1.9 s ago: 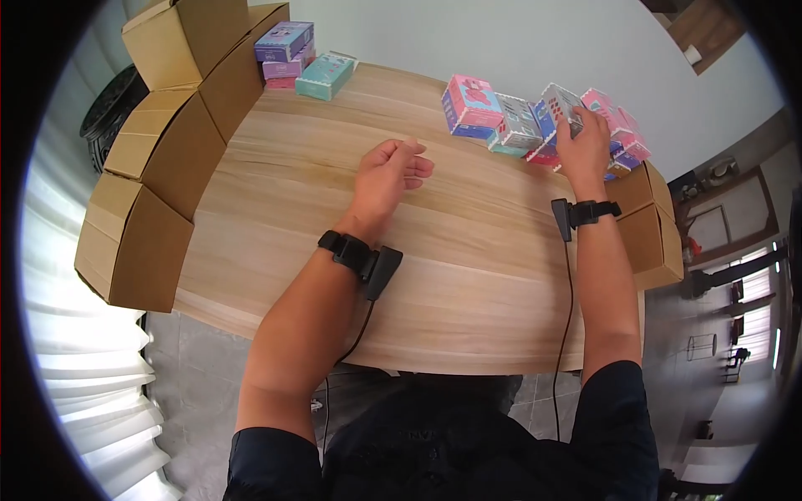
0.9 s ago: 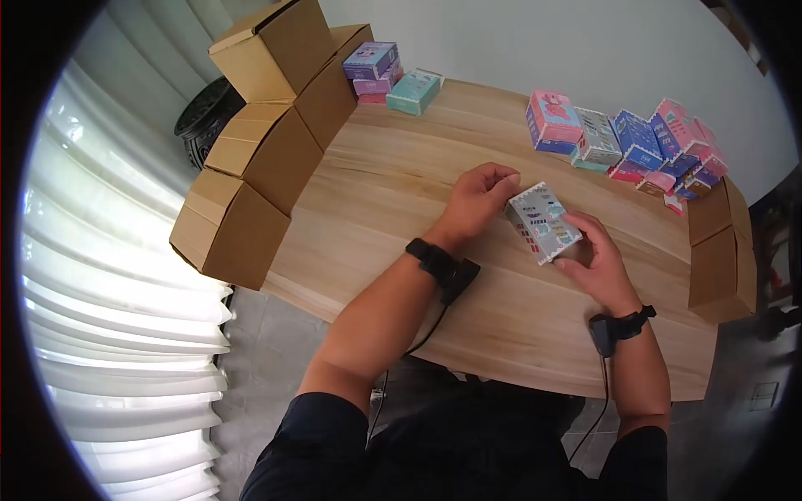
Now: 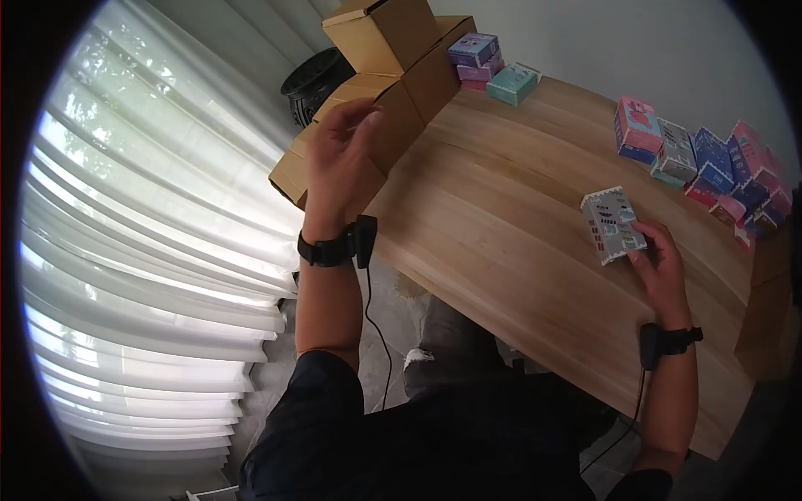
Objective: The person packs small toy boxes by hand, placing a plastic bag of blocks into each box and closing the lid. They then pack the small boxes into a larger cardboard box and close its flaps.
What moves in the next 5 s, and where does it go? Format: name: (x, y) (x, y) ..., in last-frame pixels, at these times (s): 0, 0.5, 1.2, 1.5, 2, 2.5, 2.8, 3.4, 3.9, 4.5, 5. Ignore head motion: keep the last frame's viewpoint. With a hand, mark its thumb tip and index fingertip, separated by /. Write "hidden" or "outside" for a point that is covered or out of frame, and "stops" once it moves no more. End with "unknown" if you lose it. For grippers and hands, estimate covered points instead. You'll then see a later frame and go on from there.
gray robot toy box: (612, 225) (616, 224) (618, 225) (614, 217) (667, 221) (673, 227) stops
brown cardboard box: (298, 175) (322, 177) (391, 203) (501, 198) (577, 221) (603, 235) (601, 238) (598, 249) (599, 255) (567, 246) (580, 251)
left hand: (377, 116)/(372, 101) (278, 161)/(281, 160) (334, 184)/(332, 184) (448, 185)/(430, 165) (498, 218)/(515, 177) (513, 221)/(535, 186) (512, 210)/(529, 181) (515, 218)/(527, 185) (531, 195)/(540, 179) (534, 144)/(534, 129) (550, 246)/(512, 231)
right hand: (633, 255)/(637, 227) (632, 255)/(639, 228) (629, 255)/(645, 218) (611, 257)/(624, 218) (667, 242)/(680, 218) (640, 272)/(656, 236) (641, 273)/(652, 237) (650, 265)/(649, 232) (642, 267)/(641, 231) (603, 341)/(612, 279) (630, 285)/(652, 268)

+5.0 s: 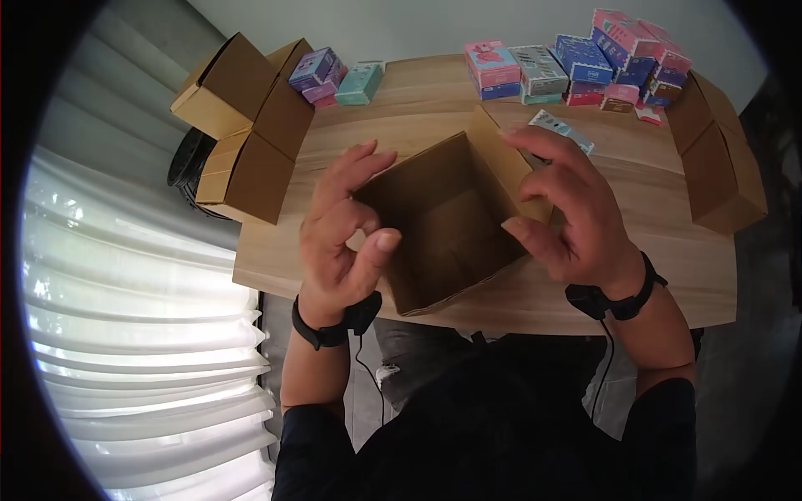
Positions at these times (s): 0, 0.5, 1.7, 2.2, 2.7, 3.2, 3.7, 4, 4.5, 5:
gray robot toy box: (560, 132) (560, 132) (528, 73) (414, 252) (395, 256) stops
brown cardboard box: (439, 219) (442, 216) (453, 219) (444, 226) (455, 224) (449, 224) (448, 222) (453, 226) (447, 226) (459, 225)
pink toy box: (493, 63) (493, 63) (493, 63) (493, 63) (493, 63) (476, 65) (463, 71) (443, 47) (438, 232) (450, 233)
blue toy box: (499, 90) (499, 90) (499, 90) (499, 90) (499, 90) (499, 90) (499, 90) (499, 90) (499, 90) (480, 78)
left hand: (402, 230)/(368, 231) (355, 236)/(347, 175) (375, 131)/(400, 134) (382, 128)/(405, 134) (385, 129)/(409, 136) (387, 129)/(409, 138) (389, 129)/(411, 138) (391, 128)/(413, 136) stops
right hand: (513, 225)/(533, 195) (517, 205)/(508, 191) (598, 79)/(571, 62) (464, 254)/(459, 231) (455, 68)/(456, 56) (482, 95)/(452, 55) (467, 93)/(445, 70) (419, 39)/(411, 16) (449, 229)/(415, 213) (456, 78)/(460, 55)

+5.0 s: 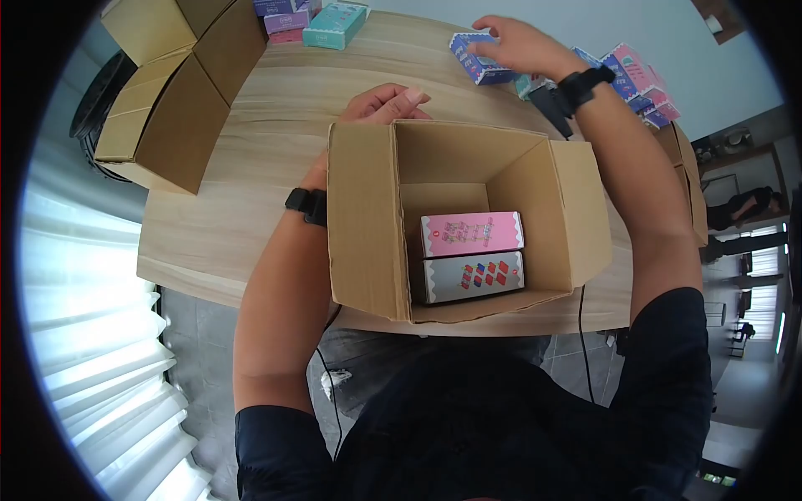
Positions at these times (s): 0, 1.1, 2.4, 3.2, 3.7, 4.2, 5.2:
brown cardboard box: (470, 222) (461, 218) (469, 217) (462, 221) (457, 222) (465, 213) (499, 229)
blue toy box: (482, 59) (466, 178) (442, 195) (442, 195) (442, 195) (442, 195) hidden
gray robot toy box: (547, 72) (547, 72) (562, 45) (511, 231) (493, 235) (487, 229) hidden
left hand: (419, 89)/(426, 103) (417, 90)/(424, 103) (419, 95)/(425, 102) (410, 94)/(424, 106) (409, 87)/(422, 100) (364, 100)/(350, 48) (432, 161)/(450, 137)
right hand: (474, 52)/(478, 29) (511, 190)/(502, 164) (592, 61)/(589, 36) (528, 185)/(483, 183) (521, 190)/(494, 150) (579, 165)/(564, 166) (564, 199)/(565, 148)

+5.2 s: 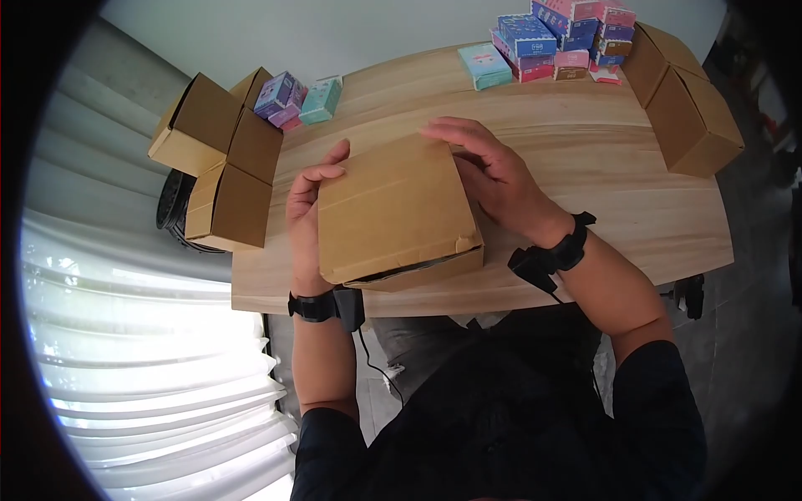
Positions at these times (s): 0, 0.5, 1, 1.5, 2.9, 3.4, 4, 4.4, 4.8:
brown cardboard box: (400, 213) (404, 213) (403, 205) (420, 183) (704, 201) (710, 194) stops
teal toy box: (485, 65) (485, 65) (485, 65) (485, 65) (485, 65) (485, 65) (485, 65) (467, 71) (487, 136)
left hand: (341, 187)/(340, 170) (367, 287)/(350, 226) (397, 281)/(385, 232) (382, 238)/(359, 183) (502, 143)/(512, 144) (405, 128)/(432, 122) (396, 125)/(416, 120) (402, 122)/(418, 121) (381, 121)/(394, 119)
right hand: (449, 168)/(430, 129) (461, 258)/(435, 201) (459, 247)/(438, 214) (483, 253)/(466, 208) (711, 229)/(733, 213) (723, 187)/(743, 169) (468, 95)/(463, 63) (463, 107)/(462, 78) (501, 164)/(485, 124)

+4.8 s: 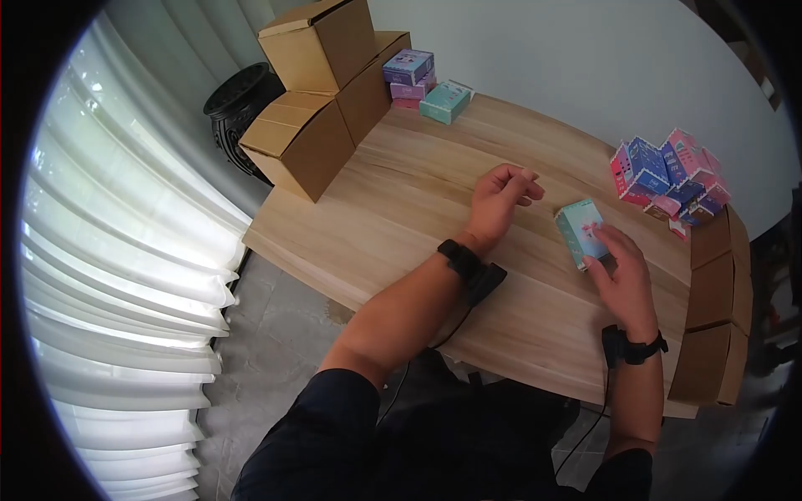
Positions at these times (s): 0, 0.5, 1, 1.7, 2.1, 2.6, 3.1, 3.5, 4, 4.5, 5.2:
teal toy box: (584, 233) (585, 235) (589, 235) (618, 233) (641, 241) stops
brown cardboard box: (297, 144) (297, 144) (325, 156) (509, 251) (523, 255) (521, 262) (527, 271) (524, 273) (516, 258) (537, 264) (533, 227)
left hand: (526, 171)/(533, 175) (278, 108)/(264, 90) (291, 148)/(277, 142) (474, 241)/(489, 204) (490, 239)/(527, 217) (506, 213)/(526, 190) (487, 269)/(531, 245) (504, 204)/(506, 197) (518, 184)/(510, 142) (513, 258)/(552, 195) (490, 204)/(489, 196)
right hand: (591, 266)/(599, 228) (591, 273)/(604, 232) (592, 271)/(607, 232) (612, 259)/(630, 232) (600, 275)/(618, 235) (590, 290)/(604, 237) (624, 296)/(604, 232) (616, 301)/(601, 234) (584, 310)/(620, 250) (614, 293)/(630, 256) (626, 244)/(618, 219)

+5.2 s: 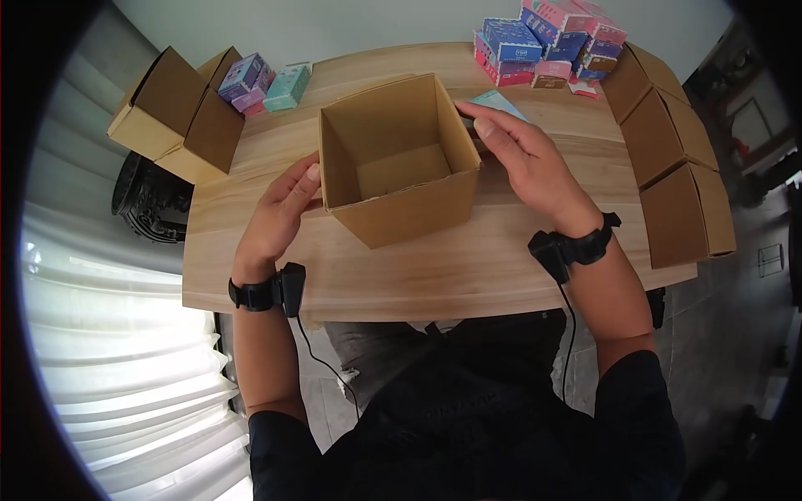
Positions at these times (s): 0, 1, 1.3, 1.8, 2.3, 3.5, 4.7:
teal toy box: (499, 106) (537, 103) (503, 41) (396, 190) (420, 218) stops
brown cardboard box: (399, 159) (418, 153) (414, 154) (407, 158) (422, 163) (412, 169) (427, 164)
blue toy box: (511, 39) (511, 39) (511, 39) (511, 39) (511, 39) (402, 135) (419, 185)
left hand: (314, 167)/(327, 156) (316, 137)/(350, 128) (317, 135)/(350, 128) (316, 135)/(347, 126) (320, 141)/(353, 130) (319, 139)/(354, 132) (326, 141)/(358, 134)
right hand: (480, 127)/(465, 106) (533, 114)/(543, 99) (523, 59)/(524, 16) (416, 186)/(397, 169) (419, 29)/(413, 28) (433, 119)/(392, 100) outside

